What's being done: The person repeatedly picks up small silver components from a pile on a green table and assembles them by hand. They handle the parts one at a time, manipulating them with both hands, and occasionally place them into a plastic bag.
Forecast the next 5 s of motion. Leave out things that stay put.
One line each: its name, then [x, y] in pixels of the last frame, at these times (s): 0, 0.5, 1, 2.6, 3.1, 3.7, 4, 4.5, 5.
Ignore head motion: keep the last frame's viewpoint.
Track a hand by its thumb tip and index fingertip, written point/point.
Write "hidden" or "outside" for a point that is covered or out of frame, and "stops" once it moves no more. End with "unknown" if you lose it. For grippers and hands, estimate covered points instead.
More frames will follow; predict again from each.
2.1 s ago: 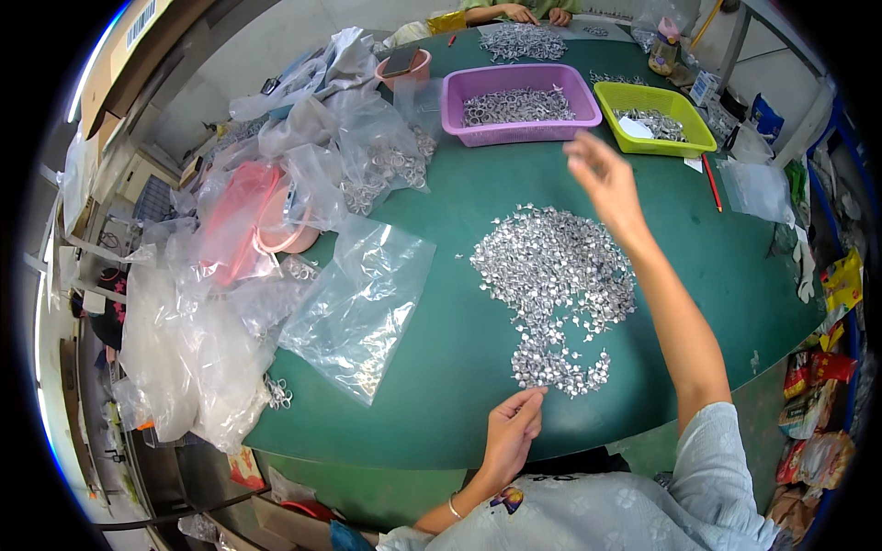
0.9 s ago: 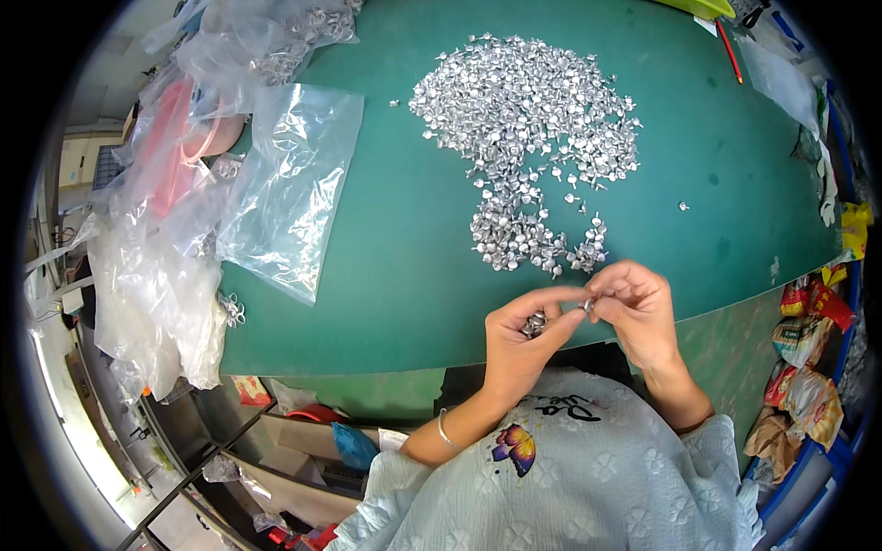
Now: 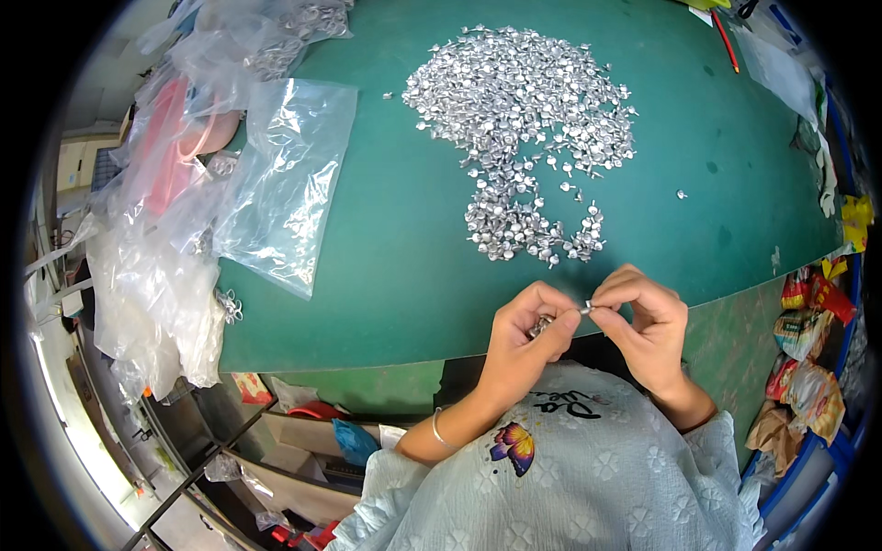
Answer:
handful of small silver components: [540, 325] [539, 307] [527, 299] [547, 326] [542, 316] [538, 306] [535, 305] [540, 313] [530, 327]
small silver component: [594, 209] [594, 209] [610, 224] hidden hidden hidden hidden hidden hidden
small silver component: hidden hidden hidden hidden hidden [576, 237] [567, 292] [574, 297] [580, 308]
left hand: [572, 312]/[570, 315] [564, 303]/[566, 309] [553, 287]/[563, 276] [556, 296]/[569, 305] [556, 284]/[576, 281] [554, 284]/[573, 280] [565, 297]/[572, 287] [569, 311]/[577, 290] [573, 319]/[574, 301]
right hand: [590, 313]/[596, 304] [612, 229]/[609, 212] [613, 234]/[615, 222] [611, 215]/[611, 209] [604, 227]/[605, 211] [585, 236]/[585, 232] [579, 290]/[576, 281] [583, 304]/[584, 287] [585, 308]/[592, 298]

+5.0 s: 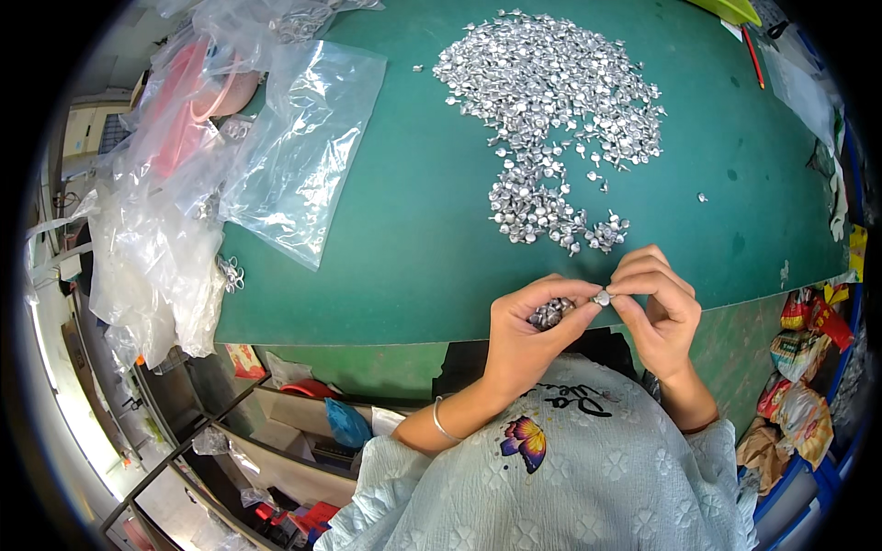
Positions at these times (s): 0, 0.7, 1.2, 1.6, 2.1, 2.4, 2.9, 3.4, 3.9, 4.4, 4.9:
handful of small silver components: [550, 313] [536, 314] [526, 307] [508, 324] [494, 300] [493, 301] [482, 298] [495, 308] [503, 322] [501, 333] [503, 335]
small silver component: [602, 298] [588, 301] [569, 294] hidden hidden hidden hidden hidden hidden hidden hidden
small silver component: hidden hidden hidden hidden hidden hidden [528, 225] [550, 288] [554, 309] [560, 321] [559, 323]
left hand: [594, 308]/[597, 290] [581, 311]/[583, 290] [565, 303]/[561, 288] [516, 286]/[529, 307] [512, 279]/[535, 286] [514, 280]/[537, 280] [505, 276]/[518, 268] [540, 302]/[540, 270] [549, 317]/[551, 296] [546, 327]/[551, 309] [539, 326]/[543, 323]
right hand: [608, 298]/[616, 288] [593, 301]/[600, 289] [574, 298]/[579, 285] [535, 230]/[532, 216] [531, 222]/[525, 216] [520, 231]/[518, 220] [533, 229]/[531, 221] [558, 284]/[551, 280] [563, 306]/[562, 293] [564, 324]/[564, 307] [566, 331]/[563, 311]

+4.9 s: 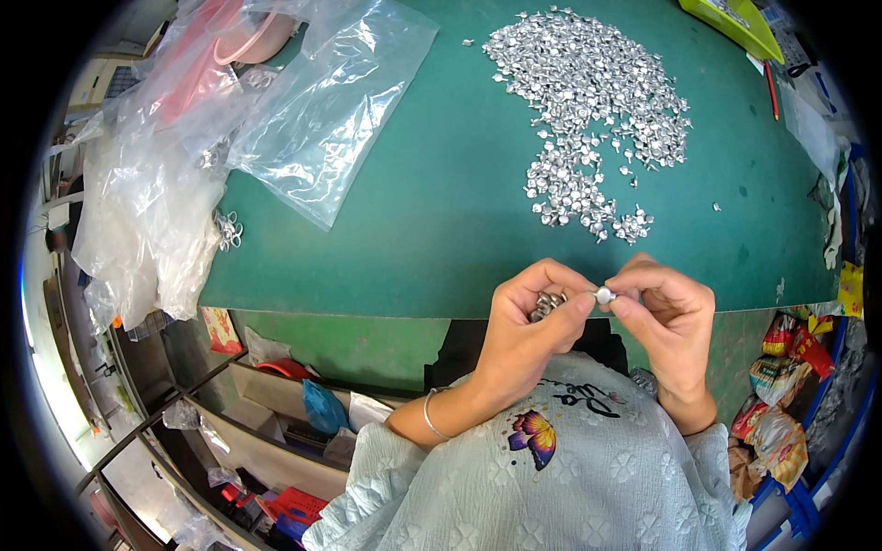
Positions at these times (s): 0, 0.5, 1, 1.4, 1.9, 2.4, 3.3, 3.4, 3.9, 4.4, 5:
handful of small silver components: [547, 304] [547, 308] [551, 316] [557, 322] [559, 319] [558, 319] [534, 300] [538, 300] [526, 269] [540, 278] [558, 282]
small silver component: hidden hidden hidden hidden hidden hidden hidden hidden [579, 209] [587, 259] [572, 255]
left hand: [586, 298]/[588, 296] [590, 302]/[591, 299] [596, 314]/[595, 304] [604, 320]/[601, 310] [602, 312]/[598, 308] [599, 311]/[597, 311] [535, 254]/[554, 273] [540, 252]/[559, 262] [552, 257]/[561, 243] [580, 272]/[580, 249] [569, 248]/[583, 252]
right hand: [607, 306]/[608, 285] [612, 304]/[611, 287] [617, 304]/[618, 290] [625, 304]/[624, 294] [623, 301]/[627, 292] [624, 298]/[628, 300] [578, 238]/[573, 217] [579, 197]/[576, 184] [588, 208]/[586, 208] [596, 257]/[602, 257] [664, 156]/[671, 135]

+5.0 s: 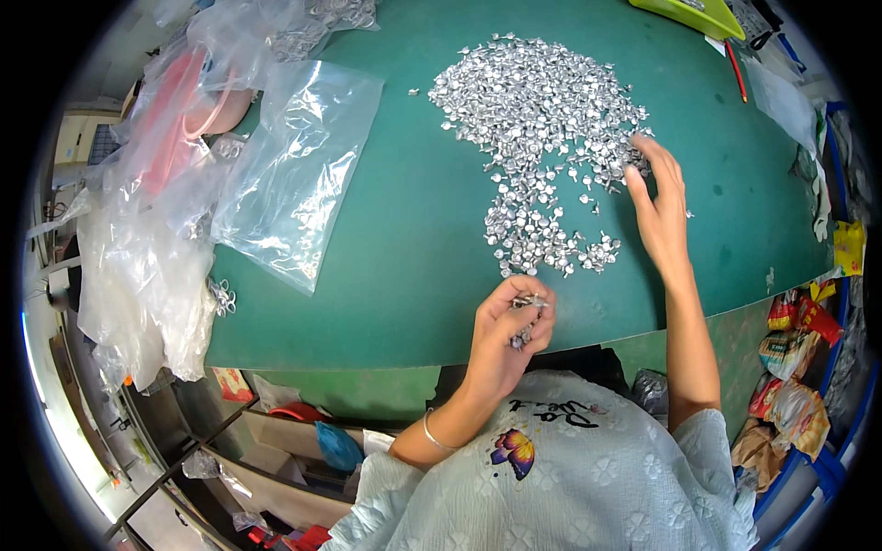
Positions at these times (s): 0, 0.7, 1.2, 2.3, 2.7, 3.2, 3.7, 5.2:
handful of small silver components: [521, 328] [519, 319] [519, 323] [533, 333] [536, 336] stops
left hand: [528, 295]/[544, 295] [512, 279]/[524, 265] [509, 277]/[533, 273] [577, 328]/[580, 312] [580, 331]/[581, 317] [585, 326]/[582, 316] [549, 303]/[563, 311] [583, 328]/[583, 302]
right hand: [623, 176]/[629, 151] [570, 296]/[561, 273] [610, 178]/[613, 168] [597, 322]/[597, 309] [598, 325]/[604, 317] [588, 325]/[589, 323] [604, 259]/[603, 246] [605, 320]/[598, 307]

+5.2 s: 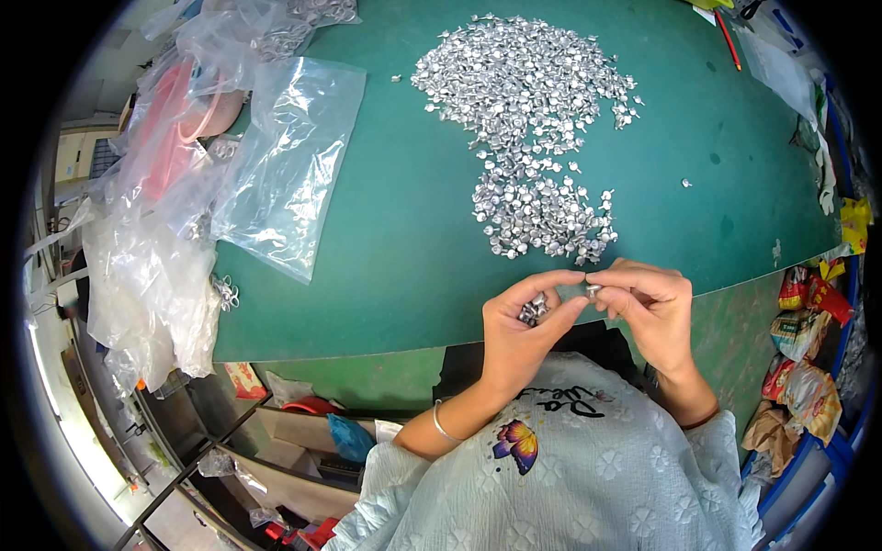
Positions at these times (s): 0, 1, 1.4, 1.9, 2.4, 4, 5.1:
handful of small silver components: [533, 310] [536, 323] [536, 325] [529, 336] [512, 303] [534, 331] [543, 345]
small silver component: [593, 288] [592, 307] [590, 312] [559, 304] hidden hidden hidden
small silver component: hidden hidden hidden hidden [582, 232] [595, 310] [593, 330]
left hand: [578, 302]/[576, 276] [584, 318]/[587, 295] [583, 319]/[584, 303] [547, 294]/[553, 304] [534, 279]/[552, 282] [584, 325]/[585, 294] [598, 360]/[578, 277]
right hand: [600, 293]/[592, 280] [602, 309]/[603, 305] [603, 308]/[607, 305] [603, 246]/[601, 234] [588, 241]/[588, 228] [597, 310]/[586, 308] [592, 333]/[592, 327]

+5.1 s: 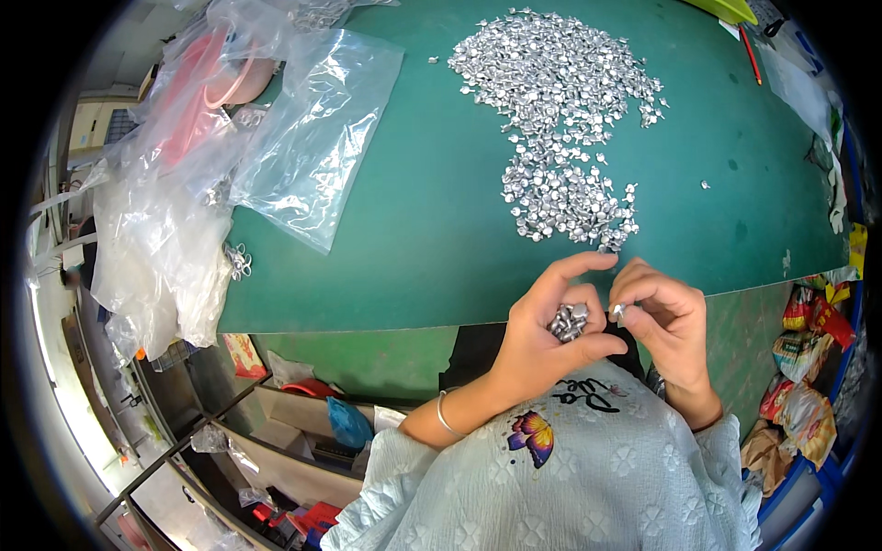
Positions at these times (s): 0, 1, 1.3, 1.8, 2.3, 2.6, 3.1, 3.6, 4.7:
handful of small silver components: [568, 322] [555, 320] [525, 273] [527, 280] [534, 286] [531, 296] [532, 276] [553, 288] [557, 311]
small silver component: [617, 311] [611, 314] [592, 163] hidden hidden hidden hidden hidden hidden
small silver component: hidden hidden hidden hidden hidden hidden [611, 235] [599, 287] [612, 303]
left hand: [621, 341]/[606, 257] [599, 324]/[606, 295] [566, 262]/[568, 248] [526, 243]/[552, 247] [536, 248]/[557, 237] [536, 255]/[557, 246] [561, 262]/[573, 250] [587, 283]/[597, 276] [599, 309]/[604, 290]
right hand: [616, 314]/[617, 308] [612, 315]/[608, 305] [605, 154]/[602, 154] [573, 156]/[565, 118] [589, 234]/[584, 218] [602, 224]/[605, 213] [612, 237]/[612, 224] [603, 291]/[610, 270] [623, 304]/[626, 302]

